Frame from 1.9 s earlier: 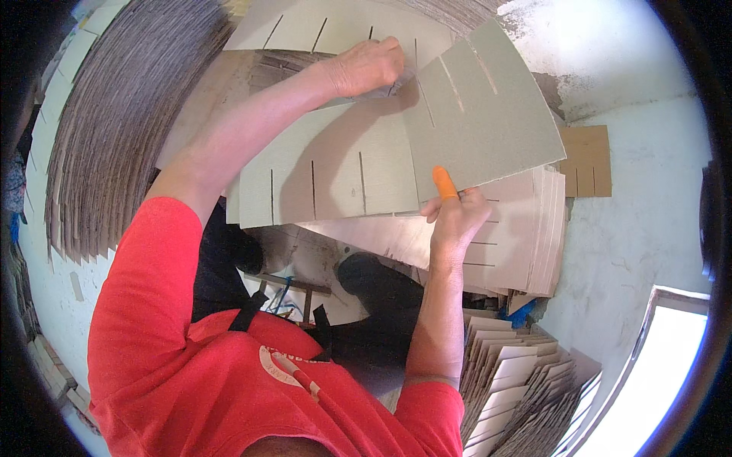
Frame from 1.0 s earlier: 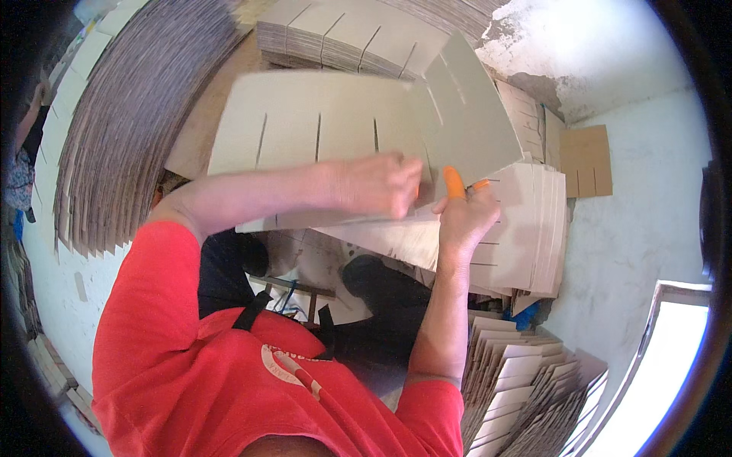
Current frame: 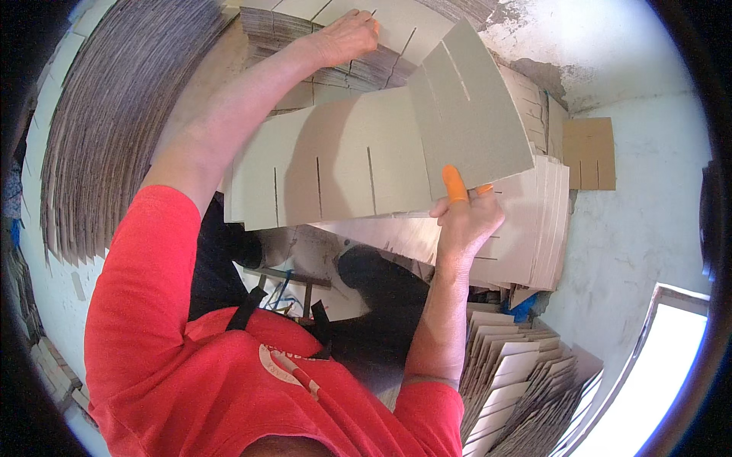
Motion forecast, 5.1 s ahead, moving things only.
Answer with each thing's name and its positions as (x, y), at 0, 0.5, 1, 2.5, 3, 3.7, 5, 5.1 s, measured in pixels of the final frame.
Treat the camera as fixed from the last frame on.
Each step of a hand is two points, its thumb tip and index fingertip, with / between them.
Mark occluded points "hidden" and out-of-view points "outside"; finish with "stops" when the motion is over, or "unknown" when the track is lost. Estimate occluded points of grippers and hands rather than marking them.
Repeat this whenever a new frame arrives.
cardboard divider grid: (395, 154) (390, 153) (392, 151) (389, 156) (387, 159) (388, 160) (382, 149) (365, 153)
long slotted cardboard strip: (360, 17) (341, 14) (328, 24) (335, 151) (337, 148) (338, 152) hidden hidden
long slotted cardboard strip: hidden hidden hidden (350, 7) (353, 13) (343, 12) (312, 123) (300, 138)
left hand: (367, 47)/(363, 38) (371, 42)/(376, 36) (377, 51)/(392, 36) (367, 48)/(369, 23) (365, 46)/(365, 34) (368, 41)/(378, 33) (410, 206)/(438, 171) (405, 227)/(430, 185)
right hand: (454, 193)/(454, 174) (454, 191)/(454, 170) (455, 183)/(457, 170) (457, 175)/(465, 170) (455, 183)/(462, 175) (456, 183)/(464, 171) (456, 181)/(520, 151) (462, 178)/(522, 139)

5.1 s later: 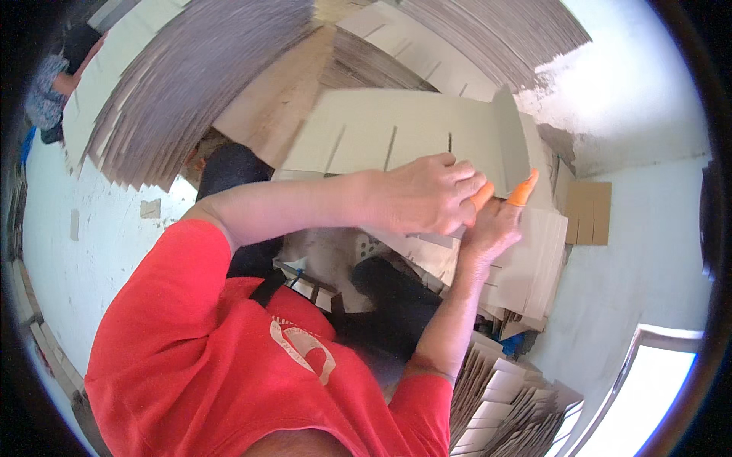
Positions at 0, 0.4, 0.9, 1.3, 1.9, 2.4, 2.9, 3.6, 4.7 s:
cardboard divider grid: (429, 160) (408, 185) (406, 164) (419, 170) (425, 173) (434, 180) (423, 177) (404, 171) (384, 166)
wide slotted cardboard sheet: (517, 257) (517, 257) (517, 257) (517, 257) (517, 257) (517, 257) (528, 245) (534, 220) (506, 201)
left hand: (450, 217)/(475, 187) (381, 197)/(401, 139) (382, 174)/(391, 120) (458, 156)/(472, 105) (452, 148)/(469, 124) (439, 193)/(455, 158) (396, 197)/(409, 188) (404, 207)/(411, 200) (401, 178)/(405, 171)
right hand: (489, 195)/(536, 170) (488, 147)/(490, 128) (515, 172)/(532, 163) (453, 260)/(478, 237) (499, 255)/(508, 237) (513, 281)/(542, 276) (535, 280)/(549, 282) (554, 242)/(588, 211) (531, 233)/(563, 194)

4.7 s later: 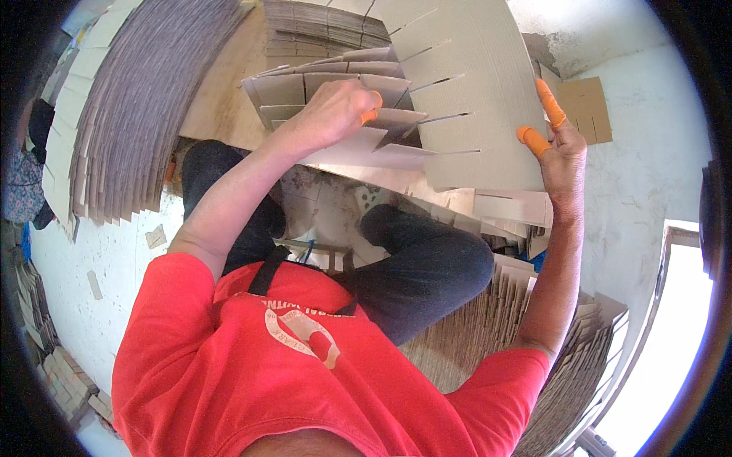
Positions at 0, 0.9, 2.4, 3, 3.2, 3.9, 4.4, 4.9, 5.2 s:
cardboard divider grid: (349, 109) (346, 109) (345, 105) (343, 107) (343, 109) (350, 104) (353, 106) (361, 108) (367, 111)
wide slotted cardboard sheet: (469, 91) (459, 82) (426, 90) (422, 86) (425, 90) (416, 87) (419, 88) (405, 102) (410, 103)
left hand: (370, 115)/(372, 107) (366, 45)/(361, 33) (358, 61)/(349, 55) (341, 53)/(340, 52) (346, 60)/(343, 57) (367, 49)/(353, 41) (352, 41)/(369, 39) (347, 33)/(353, 15) (298, 58)/(303, 31)
right hand: (524, 134)/(544, 84) (505, 135)/(527, 89) (467, 126)/(468, 75) (460, 128)/(460, 77) (459, 121)/(457, 76) (443, 113)/(451, 112) (448, 114)/(446, 87) (471, 100)/(475, 86) (531, 187)/(562, 177)

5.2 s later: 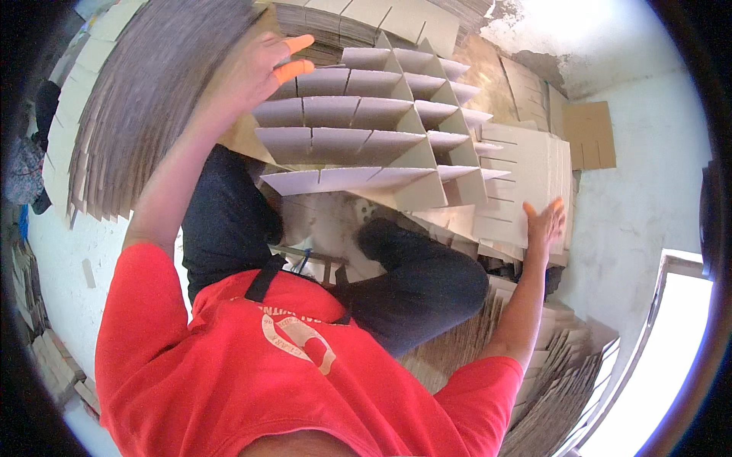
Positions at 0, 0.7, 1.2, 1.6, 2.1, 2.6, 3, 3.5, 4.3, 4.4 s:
cardboard divider grid: (372, 128) (372, 128) (372, 128) (353, 121) (341, 120) (335, 116) (331, 118) (330, 114) (339, 111) (340, 114)
wide slotted cardboard sheet: (414, 123) (414, 123) (414, 123) (406, 113) (397, 103) hidden hidden hidden hidden hidden
wide slotted cardboard sheet: (515, 185) (523, 192) (586, 187) (438, 104) (255, 49) (387, 90) (364, 97) (363, 94) (335, 102) (334, 103)
left hand: (303, 68)/(310, 40) (314, 60)/(317, 52) (289, 55)/(308, 36) (272, 64)/(311, 46) (310, 43)/(312, 17) (326, 193)/(330, 171) (337, 177)/(334, 175) (339, 174)/(335, 173) (340, 170)/(337, 168) (339, 168)/(337, 167)
right hand: (530, 208)/(562, 199) (532, 228)/(553, 217) (578, 232)/(586, 233) (577, 201)/(586, 189) (551, 178)/(572, 155) (521, 160)/(552, 102) (502, 151)/(525, 92) (491, 137)/(509, 81) (429, 144)/(432, 88) (425, 147)/(425, 85)

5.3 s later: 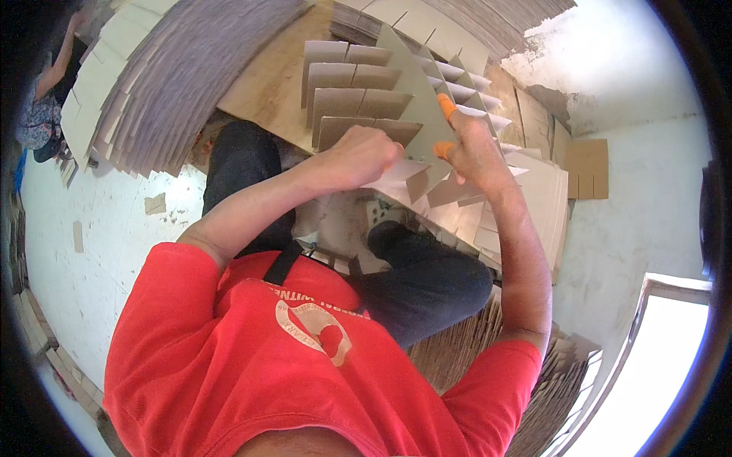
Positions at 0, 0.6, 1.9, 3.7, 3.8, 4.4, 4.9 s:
cardboard divider grid: (395, 117) (414, 122) (427, 132) (454, 145) (454, 145) (436, 137) (434, 132)
wide slotted cardboard sheet: (421, 109) (434, 116) (434, 131) (445, 122) (444, 122) (439, 135) (442, 129)
left hand: (382, 164)/(383, 162) (408, 169)/(413, 158) (414, 180)/(419, 169) (488, 192)/(478, 187) (494, 194)/(485, 187) (390, 146)/(388, 141) (392, 162)/(397, 150)
right hand: (442, 153)/(443, 105) (441, 171)/(437, 154) (421, 201)/(428, 206) (408, 193)/(405, 191) (409, 193)/(406, 191) (412, 196)/(418, 199) (456, 184)/(468, 158)

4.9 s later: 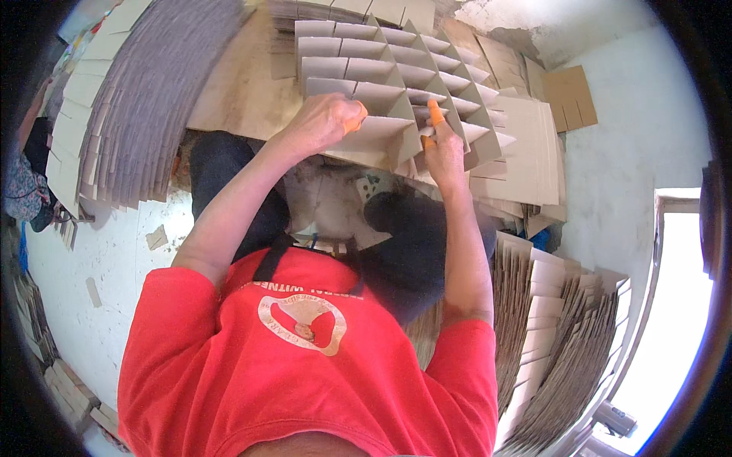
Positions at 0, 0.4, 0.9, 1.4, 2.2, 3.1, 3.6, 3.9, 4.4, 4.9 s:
cardboard divider grid: (391, 91) (393, 91) (405, 88) (412, 89) (369, 89) (339, 84) (336, 80) (338, 81) (339, 80) (355, 78)
wide slotted cardboard sheet: (517, 149) (517, 149) (517, 149) (513, 146) (482, 53) (406, 51) (403, 48) (397, 48) (382, 47) (362, 62)
left hand: (357, 130)/(359, 117) (360, 133)/(364, 109) (421, 125)/(421, 119) (378, 110)/(389, 85) (336, 131)/(339, 104) (343, 125)/(342, 118) (345, 124)/(346, 117) (346, 124)/(347, 118) (349, 123)/(349, 117) (352, 119)/(351, 113)
right hand: (429, 136)/(433, 107) (524, 165)/(545, 163) (512, 180)/(541, 175) (523, 180)/(541, 178) (550, 97)/(575, 66) (466, 72)/(477, 30) (457, 66)/(468, 24) (448, 64)/(458, 17) (427, 54)/(422, 15) (389, 96)/(386, 52)

